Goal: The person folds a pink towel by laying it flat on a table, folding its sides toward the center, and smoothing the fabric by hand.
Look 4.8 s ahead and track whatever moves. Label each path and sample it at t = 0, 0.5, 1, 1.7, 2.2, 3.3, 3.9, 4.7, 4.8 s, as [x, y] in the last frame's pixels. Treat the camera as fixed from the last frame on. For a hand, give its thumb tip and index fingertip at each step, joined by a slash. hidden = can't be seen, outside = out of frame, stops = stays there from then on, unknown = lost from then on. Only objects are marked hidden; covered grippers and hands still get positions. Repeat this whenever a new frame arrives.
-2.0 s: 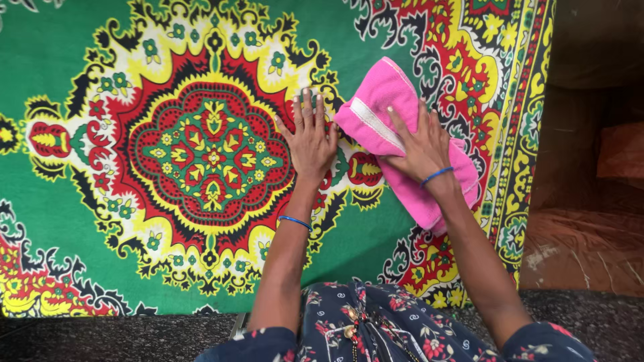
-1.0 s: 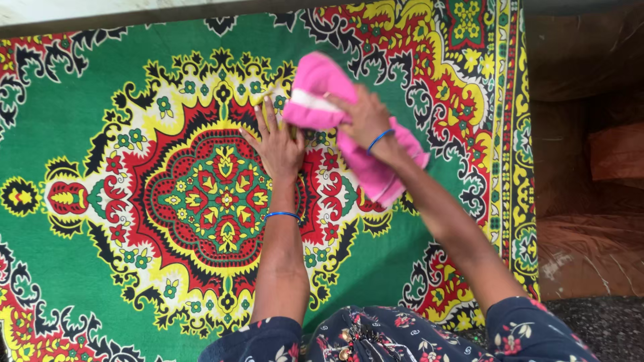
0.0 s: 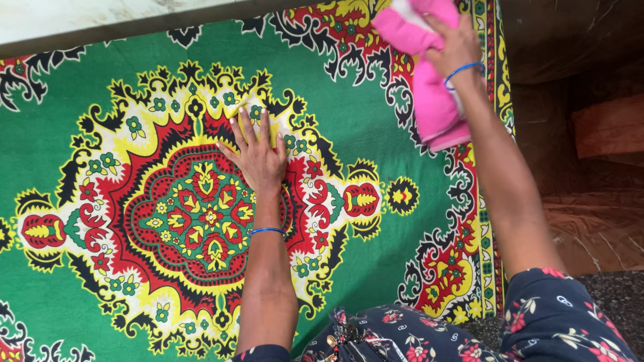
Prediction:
pink towel with white stripe: [431, 65] [513, 72] [461, 175] [479, 207] [506, 221] [402, 323] [397, 340] [448, 331] [456, 332]
left hand: [278, 136]/[264, 110] [276, 138]/[262, 113] [281, 175]/[268, 154] [261, 291]/[244, 275] [262, 291]/[245, 275] [287, 352]/[271, 330] [304, 356]/[290, 332] stops
right hand: [428, 54]/[426, 15] [523, 56]/[542, 18] [459, 175]/[466, 143] [477, 207]/[489, 177] [507, 221]/[522, 193] [398, 332]/[402, 300] [392, 343]/[388, 314] [448, 333]/[456, 304] [452, 332]/[461, 305]

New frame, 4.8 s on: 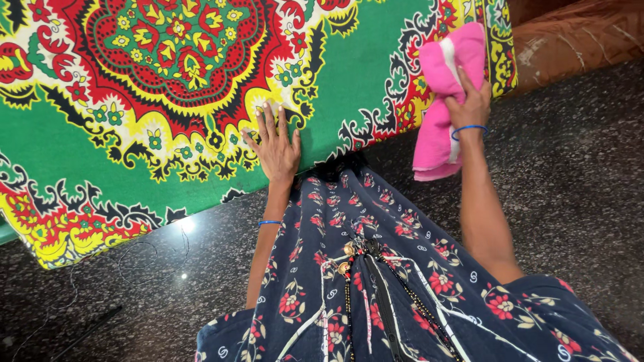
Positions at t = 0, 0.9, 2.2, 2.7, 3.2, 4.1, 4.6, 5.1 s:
pink towel with white stripe: [450, 99] [383, 105] [370, 101] [391, 73] [503, 36] [363, 87] [348, 177] [394, 63]
left hand: [295, 131]/[279, 108] [298, 135]/[278, 117] [298, 135]/[278, 119] [298, 137]/[277, 120] [298, 135]/[277, 119] [282, 155]/[265, 139] [238, 180]/[223, 166] [242, 164]/[222, 150]
right hand: [445, 99]/[460, 68] [377, 111]/[370, 77] [365, 111]/[349, 84] [386, 81]/[376, 48] [500, 33]/outside [361, 96]/[343, 67] [355, 192]/[325, 191] [390, 60]/[394, 26]

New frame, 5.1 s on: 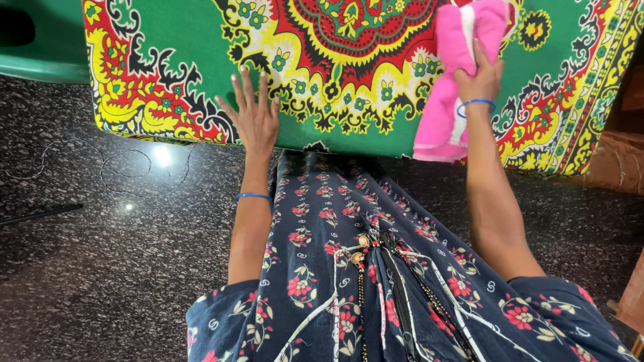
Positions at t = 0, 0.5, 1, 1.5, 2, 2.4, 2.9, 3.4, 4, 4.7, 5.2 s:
pink towel with white stripe: [460, 75] [349, 108] [381, 126] [461, 67] [316, 93] [428, 51] [464, 47] [308, 93] [449, 58] [280, 94] [349, 60]
left hand: [276, 96]/[263, 72] [276, 95]/[268, 71] [274, 97]/[265, 70] [279, 98]/[269, 71] [279, 101]/[267, 76] [268, 93]/[254, 70] [276, 86]/[262, 59] [269, 89]/[248, 62] [251, 86]/[229, 58] [214, 81]/[199, 51] [113, 105]/[80, 78]
right hand: [459, 71]/[479, 40] [345, 121]/[332, 87] [379, 141]/[370, 111] [458, 56]/[486, 28] [307, 110]/[295, 75] [422, 52]/[445, 13] [462, 36]/[491, 6] [295, 104]/[282, 66] [450, 47]/[481, 22] [265, 104]/[257, 64] [339, 59]/[359, 20]

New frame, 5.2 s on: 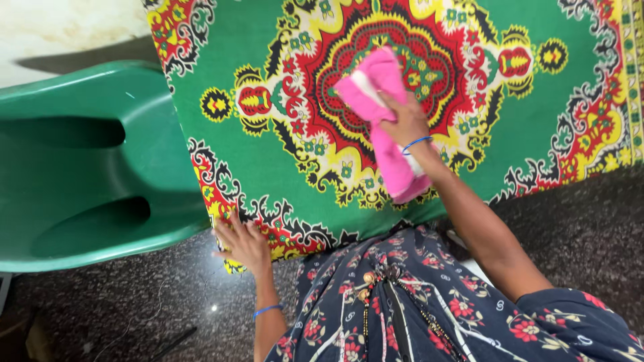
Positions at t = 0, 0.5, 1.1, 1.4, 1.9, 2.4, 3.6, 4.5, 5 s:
pink towel with white stripe: [387, 119] [358, 134] [352, 156] [418, 116] [359, 162] [365, 152] [299, 143] [274, 28] [218, 91]
left hand: [248, 221]/[230, 211] [246, 221]/[226, 216] [269, 198]/[249, 191] [280, 186]/[260, 173] [281, 185]/[264, 171] [279, 183]/[261, 169] [238, 161]/[218, 147] [222, 156]/[198, 143] [222, 157]/[194, 148]
right hand: [380, 122]/[381, 89] [350, 142]/[341, 112] [347, 168]/[337, 139] [408, 115]/[412, 85] [350, 171]/[342, 141] [360, 158]/[353, 126] [295, 155]/[277, 127] [240, 29]/[229, 8] [204, 98]/[177, 80]

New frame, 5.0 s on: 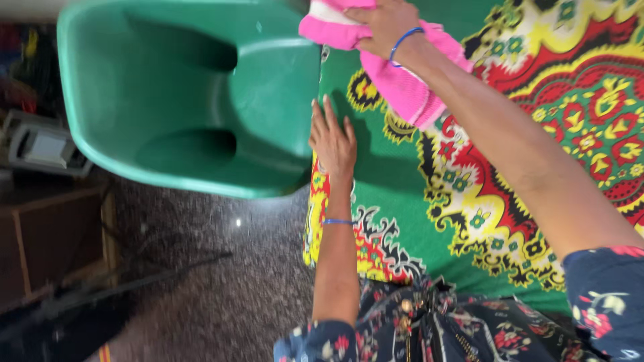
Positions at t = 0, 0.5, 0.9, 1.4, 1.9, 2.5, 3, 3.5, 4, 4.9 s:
pink towel with white stripe: [380, 45] [394, 216] [389, 310] [498, 350] [567, 343] outside [608, 318] outside outside outside
left hand: [345, 118]/[324, 96] [316, 249]/[316, 242] [312, 266]/[315, 261] [276, 257]/[268, 255] [470, 263]/[461, 237] [468, 252]/[461, 226] [478, 257]/[463, 227] [479, 258]/[467, 229] [534, 253]/[523, 222] [630, 247]/[629, 216]
right hand: [360, 46]/[346, 13] [383, 226]/[360, 205] [378, 332]/[351, 325] outside/[471, 337] [547, 346]/[559, 316] outside [589, 316]/[604, 288] outside outside outside

